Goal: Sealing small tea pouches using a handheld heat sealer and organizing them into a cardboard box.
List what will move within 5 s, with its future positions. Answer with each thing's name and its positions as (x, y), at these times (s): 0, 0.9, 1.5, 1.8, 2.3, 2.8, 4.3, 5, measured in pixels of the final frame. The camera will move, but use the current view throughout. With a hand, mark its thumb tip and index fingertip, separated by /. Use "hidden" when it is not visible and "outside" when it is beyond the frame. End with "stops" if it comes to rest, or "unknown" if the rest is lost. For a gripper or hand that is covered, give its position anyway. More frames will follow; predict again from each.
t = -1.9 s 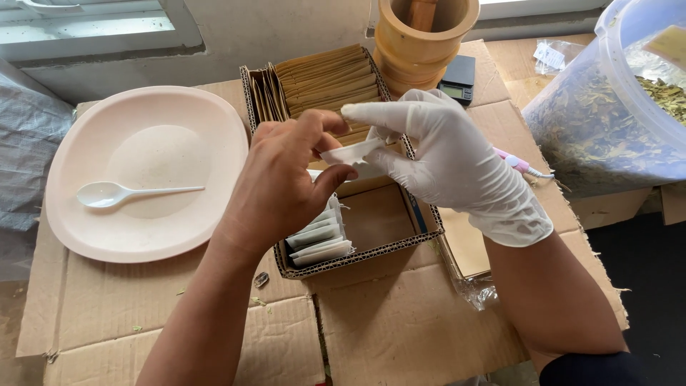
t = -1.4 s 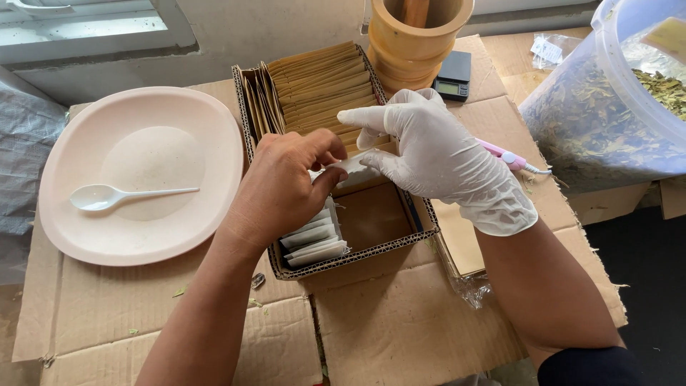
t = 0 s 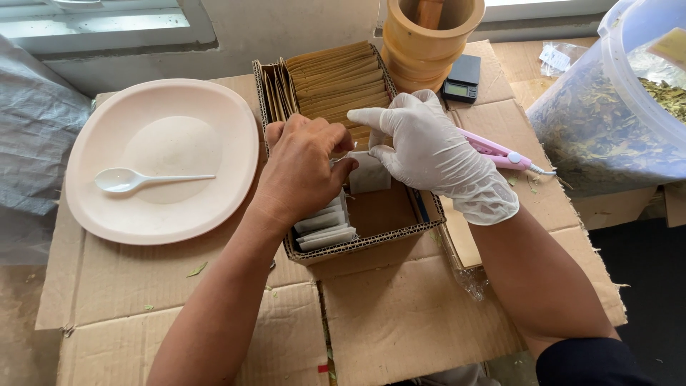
left hand: (356, 163)/(346, 153) (354, 165)/(340, 155) (365, 157)/(357, 136) (364, 157)/(360, 135) (359, 164)/(357, 152) (356, 163)/(355, 152) (468, 157)/(455, 130) (448, 167)/(446, 131)
right hand: (372, 148)/(348, 117) (372, 141)/(351, 111) (374, 154)/(361, 119) (378, 156)/(368, 117) (384, 155)/(373, 120) (386, 157)/(374, 121) (497, 150)/(491, 126) (493, 172)/(487, 150)

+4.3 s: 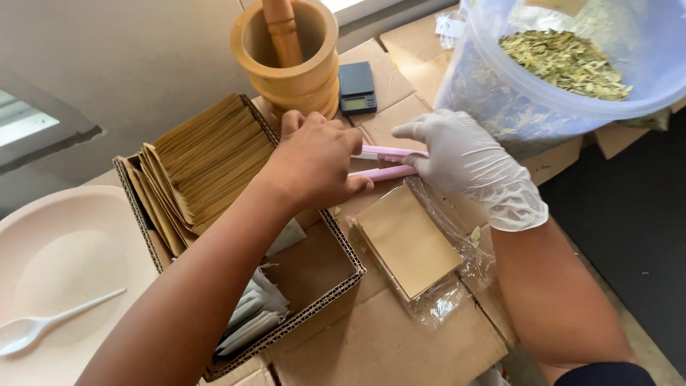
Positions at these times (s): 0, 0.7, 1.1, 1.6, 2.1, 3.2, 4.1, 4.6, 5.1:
white tea pouch: (287, 235) (287, 235) (287, 235) (287, 235) (287, 235) (261, 232) (252, 228) (249, 230) (248, 223)
pink handheld heat sealer: (390, 163) (395, 162) (398, 150) (350, 158) (207, 229) (238, 246) (210, 254) (201, 261) (203, 254)
left hand: (375, 184)/(356, 157) (368, 189)/(356, 150) (367, 181)/(361, 142) (349, 185)/(331, 143) (247, 262)/(192, 199) (230, 233)/(222, 231) (229, 240)/(200, 232) (218, 237)/(211, 241) (218, 235)/(214, 241)
right hand: (409, 159)/(395, 135) (414, 180)/(402, 158) (418, 172)/(408, 144) (361, 195)/(346, 116) (289, 207)/(242, 169) (280, 225)/(260, 184) (259, 217)/(240, 190) (251, 214)/(234, 193) (252, 210)/(235, 186)

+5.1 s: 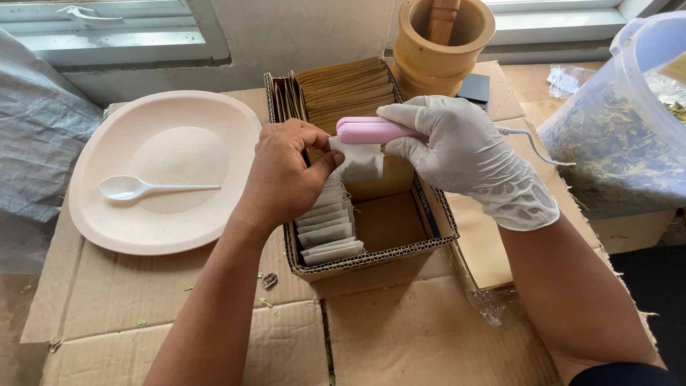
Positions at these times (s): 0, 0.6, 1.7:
right hand: (387, 138)/(382, 113) (379, 148)/(373, 120) (379, 151)/(372, 117)

